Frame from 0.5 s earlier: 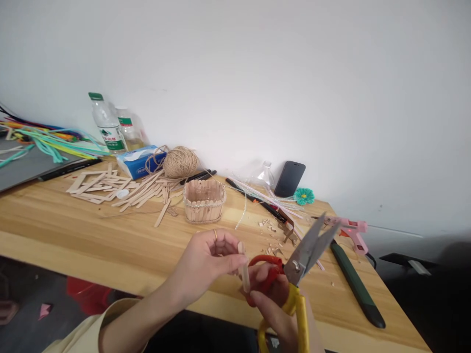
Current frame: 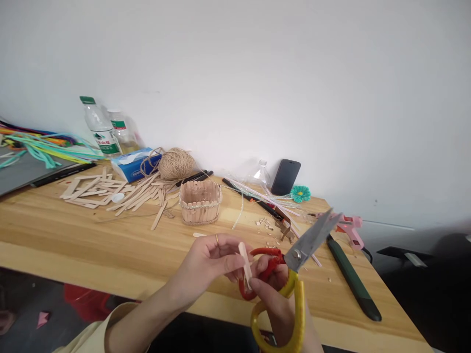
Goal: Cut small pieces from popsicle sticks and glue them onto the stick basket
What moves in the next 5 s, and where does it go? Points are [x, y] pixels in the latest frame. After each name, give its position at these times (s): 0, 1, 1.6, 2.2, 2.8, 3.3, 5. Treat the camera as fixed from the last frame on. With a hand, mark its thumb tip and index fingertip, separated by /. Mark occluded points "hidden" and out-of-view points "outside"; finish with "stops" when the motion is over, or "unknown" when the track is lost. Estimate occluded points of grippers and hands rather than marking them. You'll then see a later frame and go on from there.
scissors with yellow and red handles: [293, 263] [258, 291] [256, 290] [255, 290] [259, 289] [262, 289] [281, 274]
wooden popsicle stick: [246, 266] [238, 278] [241, 279] [240, 280] [236, 281] [234, 278] [244, 258]
left hand: [251, 257]/[250, 255] [245, 267]/[235, 266] [247, 264]/[234, 267] [246, 268]/[233, 268] [245, 269]/[232, 267] [244, 266]/[234, 263] [251, 255]/[246, 255]
right hand: [245, 278]/[255, 277] [256, 325]/[238, 313] [256, 323]/[234, 280] [253, 327]/[232, 297] unknown

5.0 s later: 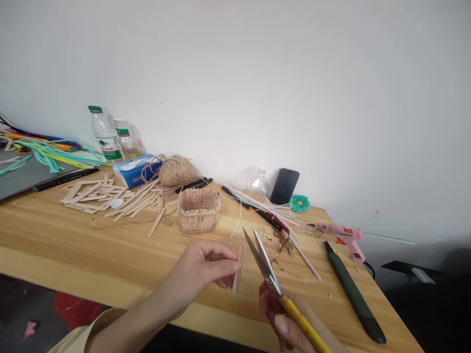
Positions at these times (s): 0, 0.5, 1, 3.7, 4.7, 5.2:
scissors with yellow and red handles: [277, 288] [266, 294] hidden [253, 299] [253, 296] [253, 295]
wooden popsicle stick: [238, 270] [229, 253] [229, 249] [248, 245] [245, 243] [244, 245]
left hand: [246, 266]/[242, 267] [236, 252]/[225, 256] [234, 248]/[226, 250] [241, 267]/[236, 274] [242, 265]/[237, 273] [243, 266]/[238, 278]
right hand: [272, 317]/[267, 328] [268, 322]/[251, 325] unknown

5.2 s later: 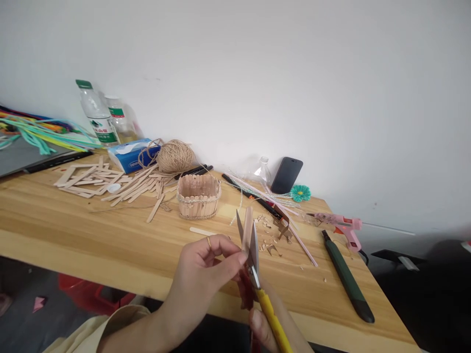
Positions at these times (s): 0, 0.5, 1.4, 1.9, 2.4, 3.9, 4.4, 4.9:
scissors with yellow and red handles: [256, 280] [255, 282] [259, 285] [261, 287] stops
left hand: [246, 252]/[241, 264] [244, 252]/[240, 262] [244, 254]/[238, 266] [246, 259]/[241, 267] [246, 264]/[243, 269] [246, 260]/[249, 289] [246, 265]/[251, 292] [245, 264]/[247, 286]

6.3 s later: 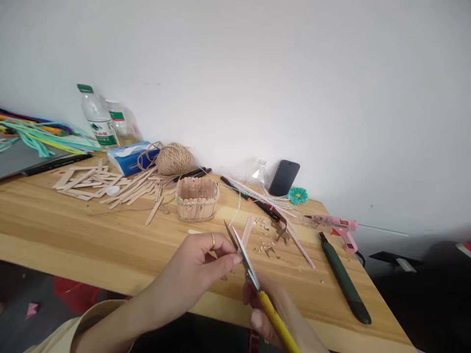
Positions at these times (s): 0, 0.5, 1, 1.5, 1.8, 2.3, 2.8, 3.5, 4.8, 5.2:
scissors with yellow and red handles: [255, 281] [254, 271] [254, 273] [280, 253] [286, 253] [292, 262] [296, 273] [262, 288] [248, 290] [251, 292]
small rounded popsicle stick piece: hidden hidden [234, 246] [246, 267] [248, 267] [251, 269] [252, 276] [242, 258] [238, 257] [238, 258]
left hand: [239, 257]/[237, 271] [245, 246]/[236, 254] [240, 243]/[234, 251] [245, 273]/[245, 278] [239, 267]/[242, 268] [238, 262]/[239, 278] [242, 273]/[249, 278] [239, 257]/[236, 261] [241, 255]/[233, 268] [238, 257]/[232, 269]
right hand: [245, 313]/[243, 303] [241, 273]/[259, 303] [245, 267]/[258, 306] [249, 262]/[255, 263] [249, 263]/[258, 263] [249, 263]/[260, 262] [249, 271]/[260, 271] [254, 314]/[239, 290] [238, 324]/[223, 266] unknown

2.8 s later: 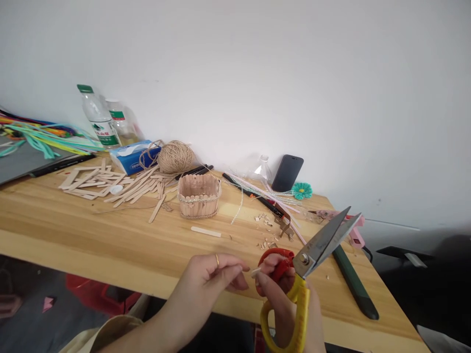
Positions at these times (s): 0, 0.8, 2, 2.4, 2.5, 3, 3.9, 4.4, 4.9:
scissors with yellow and red handles: [300, 269] [265, 285] [251, 286] [254, 288] [255, 289] [258, 291] [253, 290] [258, 293] [267, 287]
small rounded popsicle stick piece: [255, 272] [244, 254] [240, 254] [239, 255] [239, 255] [240, 255] [240, 258] [240, 261] [243, 262]
left hand: [244, 269]/[252, 274] [241, 253]/[238, 257] [243, 251]/[235, 264] [240, 253]/[234, 265] [239, 253]/[232, 265] [237, 253]/[235, 260] [245, 259]/[239, 272] [238, 263]/[237, 272] [241, 261]/[236, 269]
right hand: [252, 267]/[263, 267] [257, 310]/[242, 286] [240, 320]/[226, 262] unknown

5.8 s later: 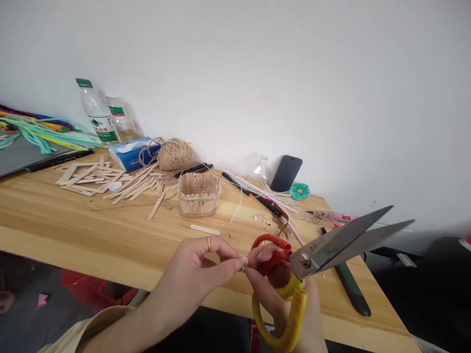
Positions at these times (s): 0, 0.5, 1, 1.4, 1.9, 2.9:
scissors with yellow and red handles: [300, 267] [294, 256] [293, 253] [300, 261] [300, 264] [276, 273]
small rounded popsicle stick piece: [244, 262] [245, 264] [244, 267] [246, 266] [246, 263] [244, 288]
left hand: [245, 258]/[242, 269] [245, 269]/[245, 263] [249, 268]/[245, 265] [248, 264]/[247, 260] [248, 258]/[245, 257] [243, 286]/[241, 286]
right hand: [246, 266]/[257, 261] [244, 262]/[260, 263] [243, 264]/[254, 261] [245, 262]/[258, 262] [247, 261]/[261, 261] [241, 282]/[253, 289]

